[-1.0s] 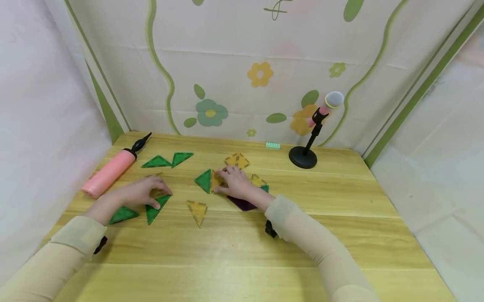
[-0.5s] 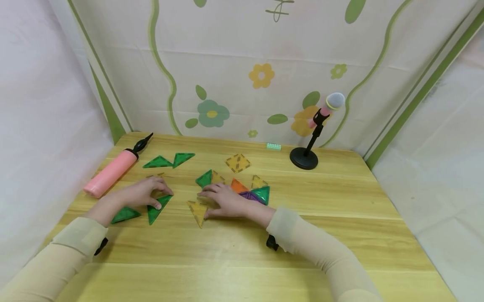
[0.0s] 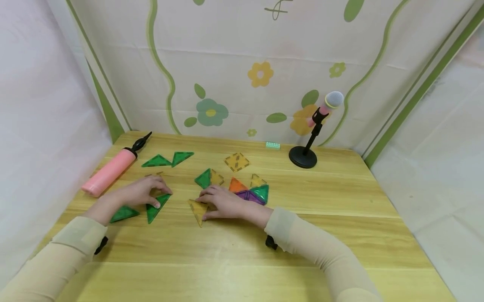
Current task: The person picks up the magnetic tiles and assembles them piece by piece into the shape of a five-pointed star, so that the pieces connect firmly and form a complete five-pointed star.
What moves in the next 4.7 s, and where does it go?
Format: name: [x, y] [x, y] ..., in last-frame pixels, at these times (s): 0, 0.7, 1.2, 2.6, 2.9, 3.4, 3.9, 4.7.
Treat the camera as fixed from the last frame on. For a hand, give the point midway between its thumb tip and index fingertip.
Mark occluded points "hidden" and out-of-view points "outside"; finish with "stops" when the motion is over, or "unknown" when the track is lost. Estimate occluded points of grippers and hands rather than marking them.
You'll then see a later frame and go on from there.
green triangle magnetic tile: [157, 208] [163, 208] [180, 209] [197, 212] [197, 212] [197, 213] [198, 214] [200, 217]
yellow triangle magnetic tile: [198, 211] [202, 209] [206, 207] [209, 209] [210, 210] [210, 211] [210, 212] [213, 213]
yellow triangle magnetic tile: [156, 174] [156, 174] [156, 174] [156, 174] [156, 174] [150, 179] [154, 180] [173, 187]
left hand: [164, 202] [171, 202] [186, 203] [181, 188] [164, 180] [149, 179] [154, 180] [174, 182]
right hand: [197, 211] [201, 210] [205, 209] [205, 211] [205, 212] [206, 212] [206, 212] [209, 215]

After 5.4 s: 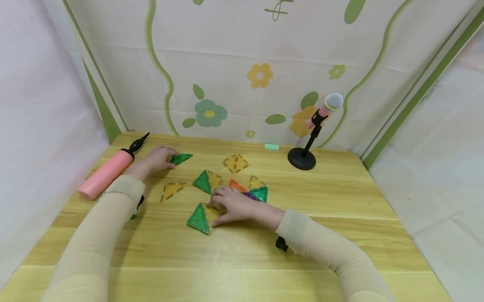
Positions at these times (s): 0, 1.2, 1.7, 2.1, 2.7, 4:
yellow triangle magnetic tile: [171, 190] [170, 191] [175, 195] [180, 196] [181, 197] [185, 192]
green triangle magnetic tile: [180, 159] [181, 164] [181, 170] [176, 176] [168, 182] [167, 190]
left hand: [176, 161] [176, 165] [176, 173] [172, 179] [163, 184] [166, 190]
right hand: [208, 217] [181, 200] [185, 208] [187, 209] [188, 199] [183, 195]

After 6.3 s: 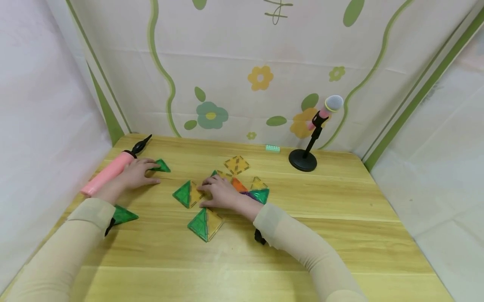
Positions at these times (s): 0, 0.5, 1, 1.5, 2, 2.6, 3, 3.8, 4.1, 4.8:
green triangle magnetic tile: [161, 167] [162, 176] [165, 183] stops
green triangle magnetic tile: [123, 216] [123, 216] [123, 216] [123, 216] [123, 216] [127, 211] [138, 202] [146, 195] [149, 193] [150, 189]
left hand: [157, 174] [158, 182] [160, 189] [160, 190] [144, 192] [138, 196] [145, 190] [143, 192] [146, 189] [158, 177]
right hand: [196, 199] [197, 198] [193, 196] [177, 194] [167, 199] [166, 200] [167, 200] [169, 201] [169, 201] [177, 195]

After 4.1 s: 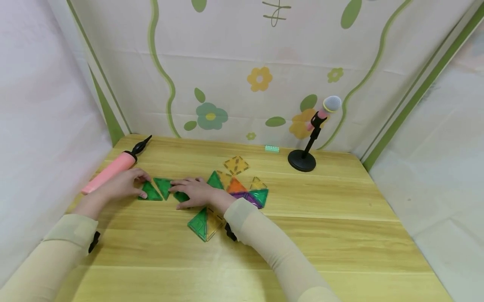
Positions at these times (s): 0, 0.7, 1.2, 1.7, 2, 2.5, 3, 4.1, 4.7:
green and yellow magnetic tile pair: [219, 180] [219, 180] [219, 180] [220, 180] [220, 181] [220, 181] [218, 181] [209, 172] [209, 172]
left hand: [146, 189] [158, 178] [191, 169] [217, 175] [220, 181] [218, 181] [215, 180] [235, 188] [238, 192]
right hand: [169, 201] [177, 195] [217, 182] [238, 193] [239, 197] [240, 198] [242, 200] [261, 188] [260, 188]

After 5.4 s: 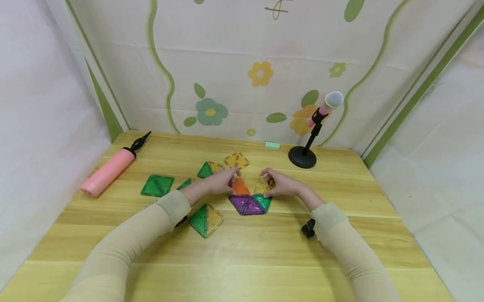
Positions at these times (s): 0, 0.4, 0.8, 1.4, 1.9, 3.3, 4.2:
multicolored five-triangle magnetic tile assembly: [251, 198] [250, 198] [251, 197] [250, 197] [248, 202] [247, 208] [246, 210]
left hand: [239, 185] [239, 182] [238, 179] [239, 178] [242, 183] [237, 190] [203, 216]
right hand: [262, 186] [263, 183] [264, 180] [262, 180] [255, 186] [252, 191] [246, 204]

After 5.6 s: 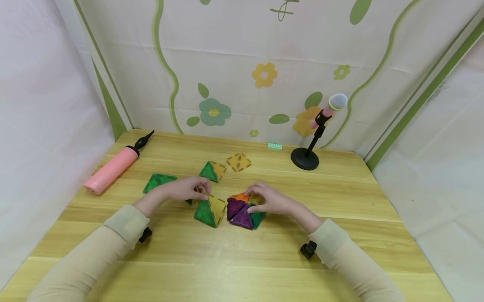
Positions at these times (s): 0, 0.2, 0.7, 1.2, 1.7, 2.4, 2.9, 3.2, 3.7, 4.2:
green triangle magnetic tile: [205, 212] [206, 204] [218, 186] [229, 179] [234, 182] [236, 187] stops
yellow triangle magnetic tile: [218, 208] [219, 200] [232, 184] [242, 177] [245, 181] [247, 186] stops
left hand: [208, 198] [211, 189] [224, 171] [232, 167] [233, 174] [235, 179] [236, 180] [230, 177] [208, 177] [194, 188]
right hand: [245, 206] [245, 205] [242, 182] [245, 171] [248, 176] [248, 183] [246, 184] [247, 179] [245, 191] [245, 205]

